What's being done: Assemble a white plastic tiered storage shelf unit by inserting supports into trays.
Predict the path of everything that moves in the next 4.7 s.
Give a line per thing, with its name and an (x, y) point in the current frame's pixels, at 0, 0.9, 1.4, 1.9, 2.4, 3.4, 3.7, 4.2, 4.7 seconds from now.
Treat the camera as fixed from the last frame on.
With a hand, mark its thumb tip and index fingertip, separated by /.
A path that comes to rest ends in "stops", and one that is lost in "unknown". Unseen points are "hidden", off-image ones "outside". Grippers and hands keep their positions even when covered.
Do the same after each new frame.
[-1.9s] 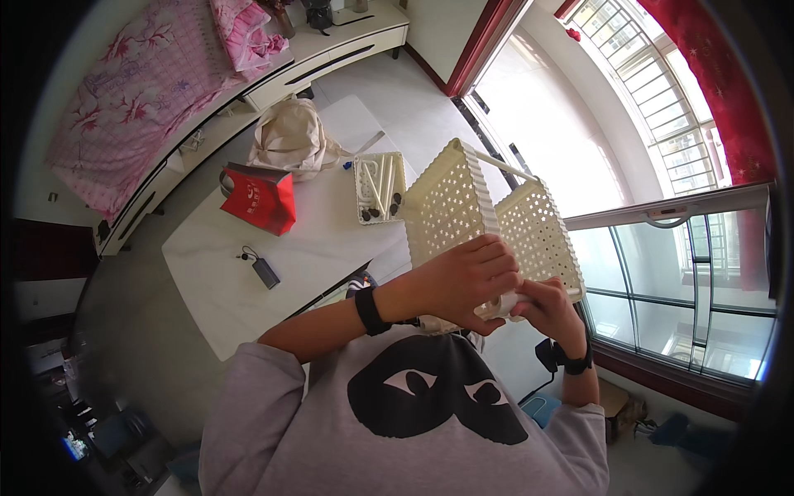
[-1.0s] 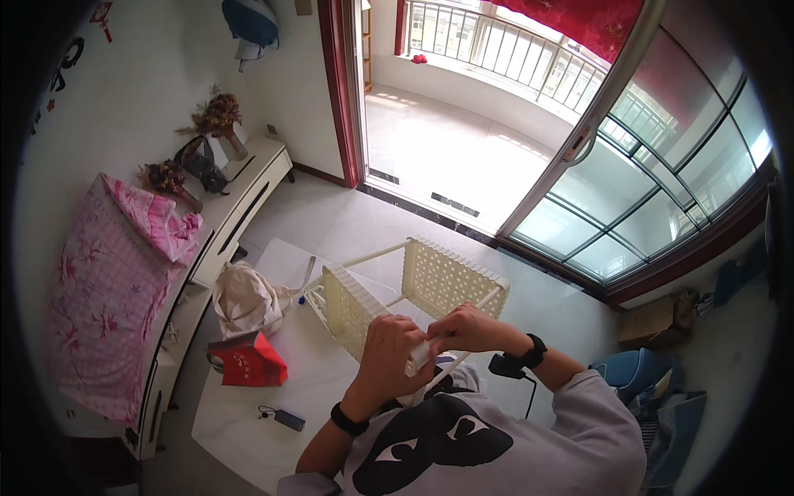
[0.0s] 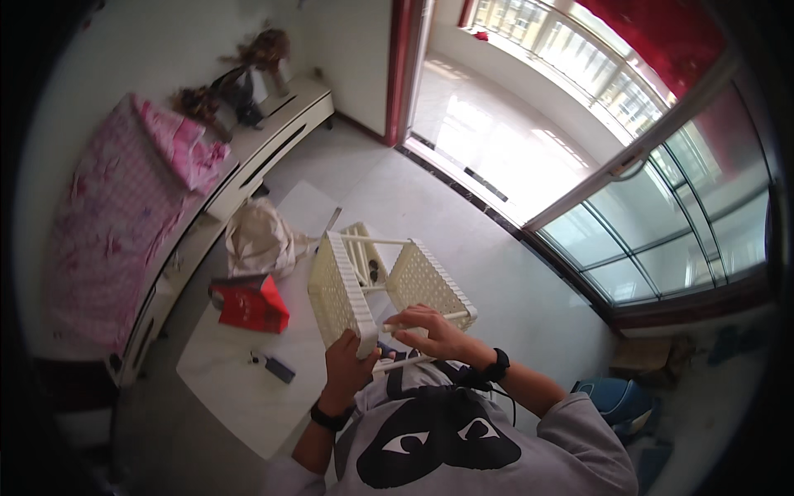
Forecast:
white tiered basket shelf: (385, 298) (297, 336) (310, 315) (341, 308) stops
left hand: (379, 352)/(370, 339) (340, 360)/(337, 354) (338, 347)/(335, 343) (362, 332)/(352, 336) (447, 242)/(432, 246) (442, 193)/(440, 199) (506, 311)/(502, 314) (449, 301)/(446, 306) (359, 338)/(348, 345)
right hand: (399, 337)/(389, 324) (493, 368)/(490, 369) (485, 355)/(484, 349) (499, 336)/(495, 330) (509, 336)/(503, 340) (559, 205)/(556, 210) (554, 149)/(553, 153) (569, 235)/(571, 236) (565, 275)/(561, 277)

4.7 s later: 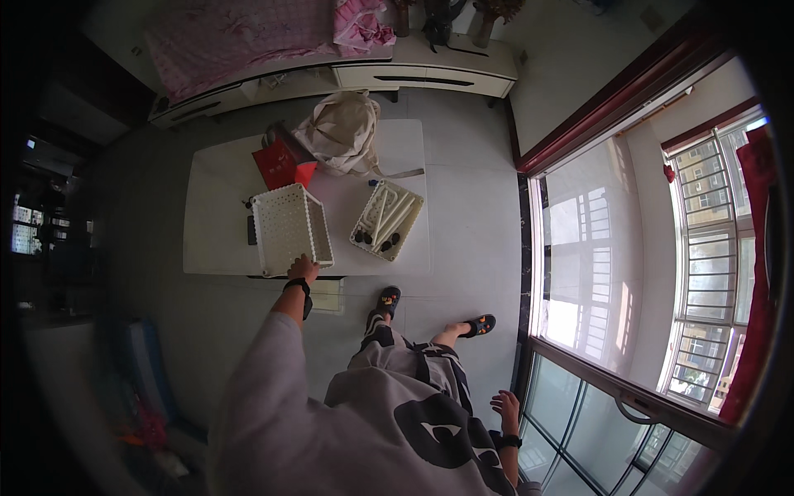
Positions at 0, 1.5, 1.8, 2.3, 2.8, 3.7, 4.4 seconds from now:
left hand: (312, 262)/(300, 259) (308, 263)/(300, 248) (308, 263)/(301, 251) (314, 265)/(307, 253) (304, 246)/(299, 248) (439, 258)/(435, 250) (316, 270)/(301, 262)
right hand: (502, 391)/(497, 388) (392, 398)/(392, 393) (392, 393)/(393, 387) (401, 397)/(402, 390) (401, 388)/(400, 382) (476, 388)/(470, 388) (478, 382)/(471, 381)

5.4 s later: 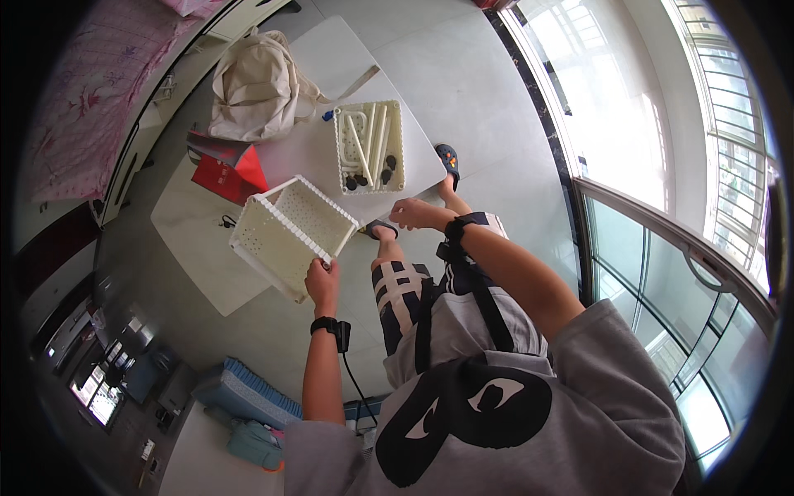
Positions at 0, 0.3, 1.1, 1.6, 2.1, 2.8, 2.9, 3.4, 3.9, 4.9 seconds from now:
white tiered basket shelf: (292, 236) (272, 230) (283, 221) (283, 216) (278, 215) (276, 213) (276, 214) (274, 214) (274, 213) (279, 224)
left hand: (333, 259)/(325, 263) (314, 254)/(308, 257) (320, 250)/(313, 247) (325, 248)/(314, 247) (318, 249)/(305, 251) (312, 251)/(303, 254) (313, 252)/(304, 254) (311, 250)/(301, 253) (312, 248)/(304, 250) (306, 254)/(303, 255)
right hand: (388, 216)/(394, 217) (324, 232)/(333, 253) (317, 230)/(322, 247) (320, 225)/(326, 242) (315, 226)/(318, 242) (314, 226)/(320, 243) (311, 226)/(318, 244) (311, 227)/(314, 243) (313, 225)/(314, 239) (327, 219)/(339, 220)

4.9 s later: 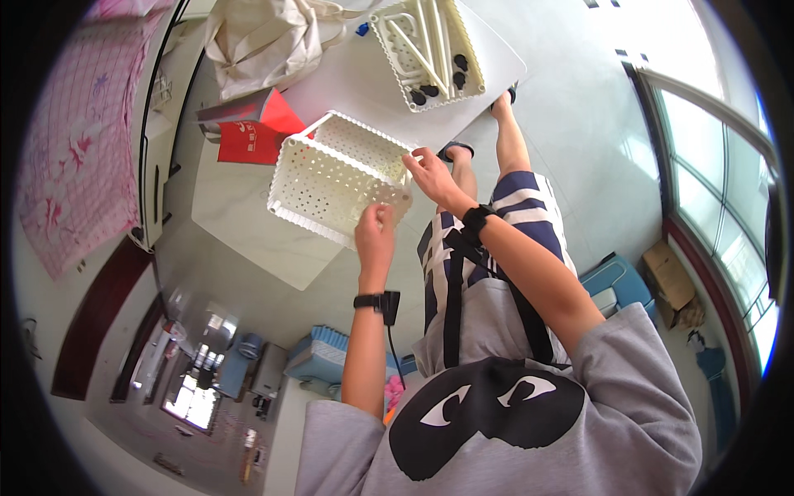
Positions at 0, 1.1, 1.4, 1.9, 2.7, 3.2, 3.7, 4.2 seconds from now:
white tiered basket shelf: (340, 180) (415, 145) (426, 170) (412, 182) (371, 198) (372, 182) stops
white plastic support rod: (417, 56) (417, 56) (417, 56) (417, 56) (417, 56) (432, 57) (531, 143) (450, 147)
left hand: (386, 208)/(382, 210) (433, 222)/(441, 215) (380, 233)/(386, 226) (355, 242)/(363, 226) (380, 269)/(389, 253) (431, 253)/(432, 248) (446, 256)/(438, 244) (428, 224)/(391, 217)
right hand: (403, 157)/(415, 155) (442, 132)/(455, 115) (457, 134)/(468, 110) (456, 156)/(452, 126) (443, 93)/(459, 88) (443, 95)/(453, 92) (495, 133)/(490, 129) (407, 135)/(406, 127)

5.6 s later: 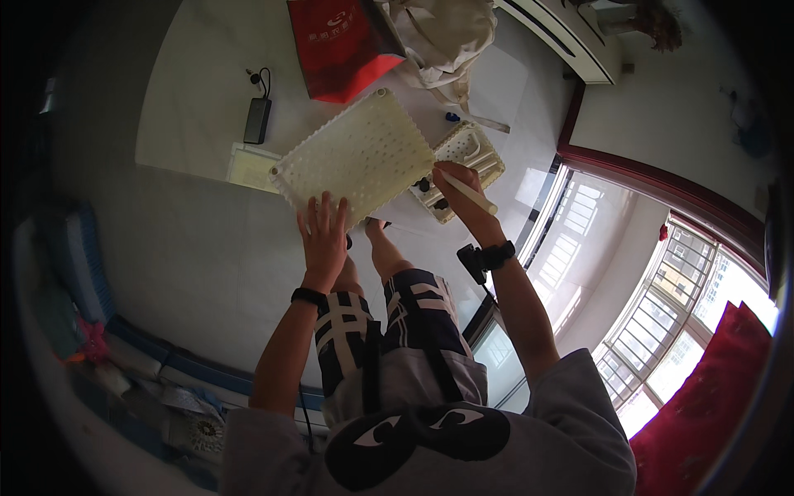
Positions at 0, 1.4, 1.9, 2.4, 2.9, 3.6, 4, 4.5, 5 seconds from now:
white tiered basket shelf: (352, 161) (370, 147) (378, 154) (378, 154) (378, 154) (377, 161) (382, 145) (405, 137) (405, 137)
white plastic support rod: (466, 191) (483, 176) stops
white plastic support rod: hidden (470, 165) (485, 231) (411, 282) (376, 278) (346, 265) (363, 244) (342, 257) (342, 257)
white plastic support rod: hidden hidden hidden hidden hidden hidden hidden (463, 159) (478, 164)
left hand: (342, 230)/(342, 199) (349, 218)/(357, 182) (383, 230)/(384, 205) (372, 263)/(372, 251) (356, 257)/(356, 238) (354, 227)/(358, 229) (342, 214)/(347, 220) (309, 255)/(312, 256) (308, 261)/(312, 258)
right hand: (436, 173)/(435, 174) (439, 175)/(438, 188) (488, 261)/(490, 268) (424, 310)/(432, 270) (369, 277)/(368, 260) (360, 270)/(358, 251) (363, 245)/(353, 229) (441, 172)/(441, 178) (463, 187)/(458, 194)

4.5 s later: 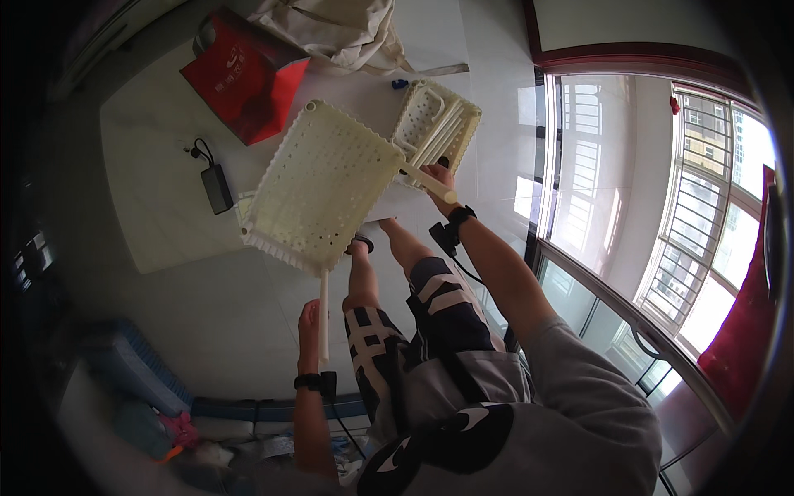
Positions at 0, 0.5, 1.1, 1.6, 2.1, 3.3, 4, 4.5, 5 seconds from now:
white tiered basket shelf: (323, 186) (323, 186) (305, 213) (317, 212) (320, 214) (328, 203) (309, 198) stops
white plastic support rod: (437, 139) (452, 141) (328, 292) (223, 300) (230, 299) (216, 285) stops
white plastic support rod: hidden hidden hidden hidden hidden hidden (425, 135) (425, 135) (453, 148)
left hand: (321, 313)/(325, 309) (315, 327)/(319, 320) (228, 259)/(235, 247) (251, 253)/(265, 236) (257, 256)/(267, 238) (264, 256)/(254, 236) (312, 340)/(311, 335) (381, 329)/(382, 325) (394, 350)/(396, 344)
right hand: (418, 166)/(424, 169) (444, 177)/(444, 184) (307, 316)/(305, 294) (227, 319)/(222, 308) (235, 318)/(226, 311) (298, 316)/(287, 298) (403, 158)/(413, 171) (416, 157)/(422, 165) (446, 175)/(452, 170)

